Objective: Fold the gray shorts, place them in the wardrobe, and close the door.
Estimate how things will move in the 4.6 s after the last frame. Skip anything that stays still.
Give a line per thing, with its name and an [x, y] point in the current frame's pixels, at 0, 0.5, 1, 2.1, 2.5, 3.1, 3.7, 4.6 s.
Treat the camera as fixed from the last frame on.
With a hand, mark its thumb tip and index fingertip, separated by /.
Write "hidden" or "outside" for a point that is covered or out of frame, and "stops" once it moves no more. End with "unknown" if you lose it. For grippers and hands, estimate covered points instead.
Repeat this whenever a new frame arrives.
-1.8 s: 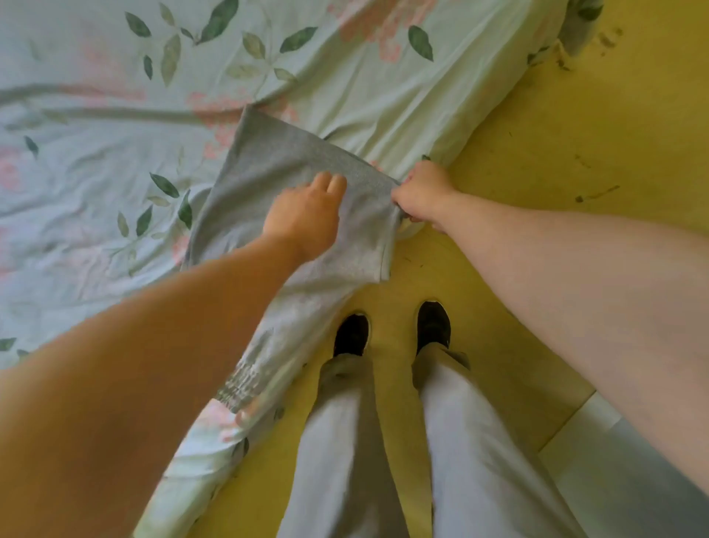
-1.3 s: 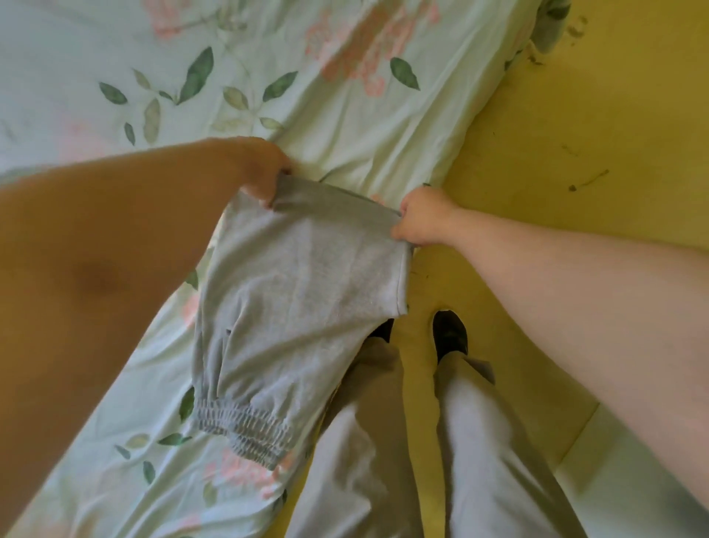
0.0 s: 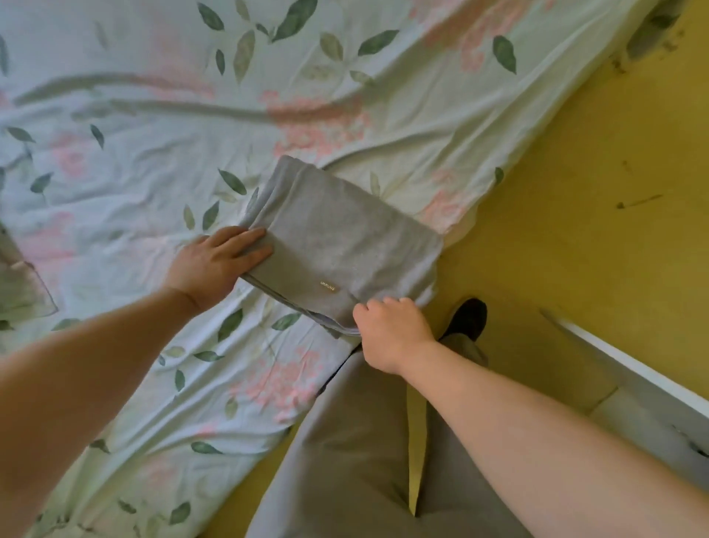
light gray shorts: [338, 244] [330, 248] [328, 258] [330, 250] [332, 251] [354, 240] hidden hidden
left hand: [229, 269]/[263, 246] [260, 263]/[244, 244] [296, 152]/[281, 167] [258, 264]/[243, 278] [309, 275]/[311, 283] [301, 197]/[286, 191] unknown
right hand: [371, 329]/[366, 324] [338, 283]/[350, 285] [367, 230]/[398, 216] [379, 238]/[404, 242] [388, 250]/[409, 241] [438, 259]/[451, 261] unknown

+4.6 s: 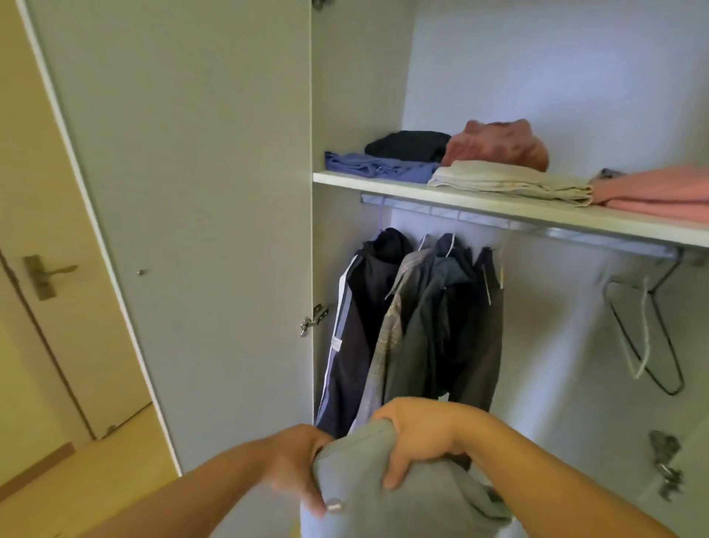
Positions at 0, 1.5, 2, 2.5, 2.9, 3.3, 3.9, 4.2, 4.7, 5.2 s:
light gray shorts: [393, 494] [392, 140] [402, 138] [402, 137] [392, 154] [403, 154] [405, 145] stops
folded cream printed garment: [510, 182] [510, 182] [510, 182] [510, 182] [510, 182] [510, 182] [502, 183] [507, 186] [505, 177] [632, 129]
left hand: [322, 516]/[330, 478] [344, 148]/[348, 135] [350, 124]/[350, 125] [376, 114]/[377, 118] [393, 144]/[388, 151] [396, 144]/[385, 147] [483, 161]/[475, 164] [485, 161]/[473, 167] [490, 143]/[479, 153] [593, 81]/[581, 104]
right hand: [389, 489]/[368, 457] [410, 166]/[409, 154] [411, 164]/[420, 154] [406, 166]/[415, 161] [411, 130]/[415, 151] [419, 138]/[420, 160] [550, 169]/[570, 171] [558, 169]/[579, 171] [569, 150]/[604, 143] outside

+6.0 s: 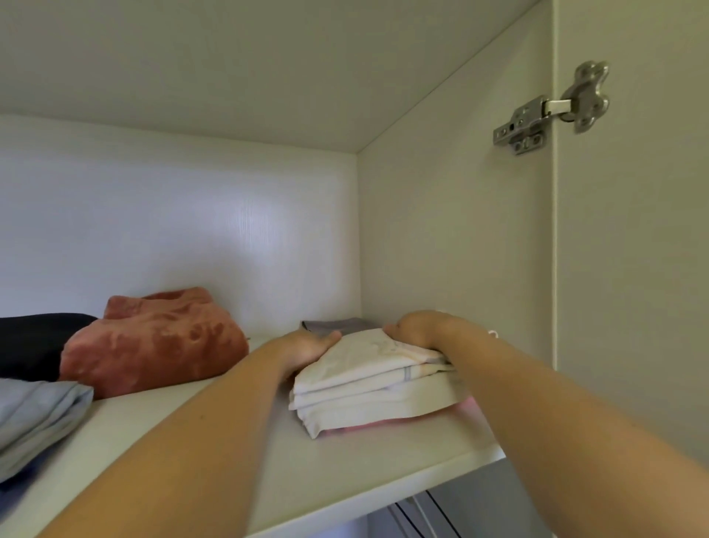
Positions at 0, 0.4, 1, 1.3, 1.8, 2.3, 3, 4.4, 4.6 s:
folded cream printed garment: [374, 379] [328, 385] [246, 398] [247, 398] [196, 412] [199, 410] [230, 417] stops
folded pink garment: [399, 422] [346, 429] [256, 456] [231, 474] stops
folded dark gray garment: [338, 326] [338, 326] [338, 342] [339, 348] [369, 339] [367, 341] [308, 271] [230, 369] [226, 368]
left hand: [341, 327]/[321, 349] [309, 339]/[277, 359] [223, 349]/[228, 347] [240, 315]/[237, 327] [328, 333]/[328, 350] [327, 332]/[327, 354] [279, 298]/[263, 239] [206, 345]/[214, 350] [182, 440]/[191, 412]
right hand: [385, 325]/[399, 332] [344, 326]/[361, 327] [260, 319]/[266, 330] [325, 341]/[336, 343] [332, 351]/[332, 352] [337, 359]/[335, 350] [342, 218]/[332, 227] [257, 334]/[269, 335] [248, 444]/[256, 428]

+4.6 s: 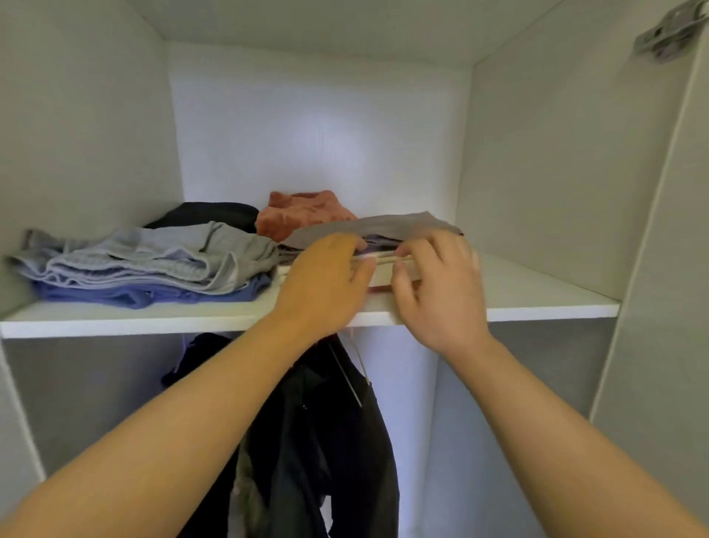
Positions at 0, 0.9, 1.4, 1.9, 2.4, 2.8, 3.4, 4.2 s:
purple-brown top on a hanger: [360, 444] [371, 468] [438, 471] [455, 483] [395, 482] [404, 449] stops
dark green shirt on a hanger: [290, 444] [308, 477] [372, 471] [354, 521] stops
gray plaid shirt on a hanger: [244, 488] [244, 488] [244, 488] [291, 481] [303, 484] outside stops
white wardrobe door: [16, 455] [16, 455] [16, 455] [16, 455] [16, 455] [16, 455] outside outside
left hand: [368, 256]/[366, 248] [309, 445]/[307, 429] [378, 440]/[369, 419] [290, 426]/[265, 390] [309, 431]/[295, 385] [225, 478]/[197, 439] unknown
right hand: [406, 262]/[407, 258] [397, 436]/[399, 427] [464, 430]/[463, 425] [434, 404]/[449, 398] [397, 409]/[405, 410] [335, 417]/[345, 431] outside outside

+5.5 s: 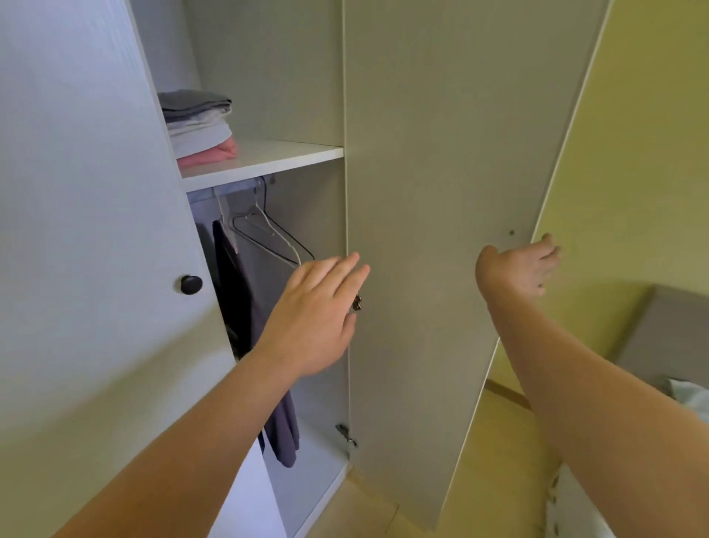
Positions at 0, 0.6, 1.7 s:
white wardrobe door: [449, 238] [396, 234] [290, 224]
left hand: [349, 311]/[359, 265] [371, 282]/[374, 239] [187, 263]/[204, 225]
right hand: [491, 254]/[547, 241] [406, 288]/[417, 303] [229, 325]/[230, 287]

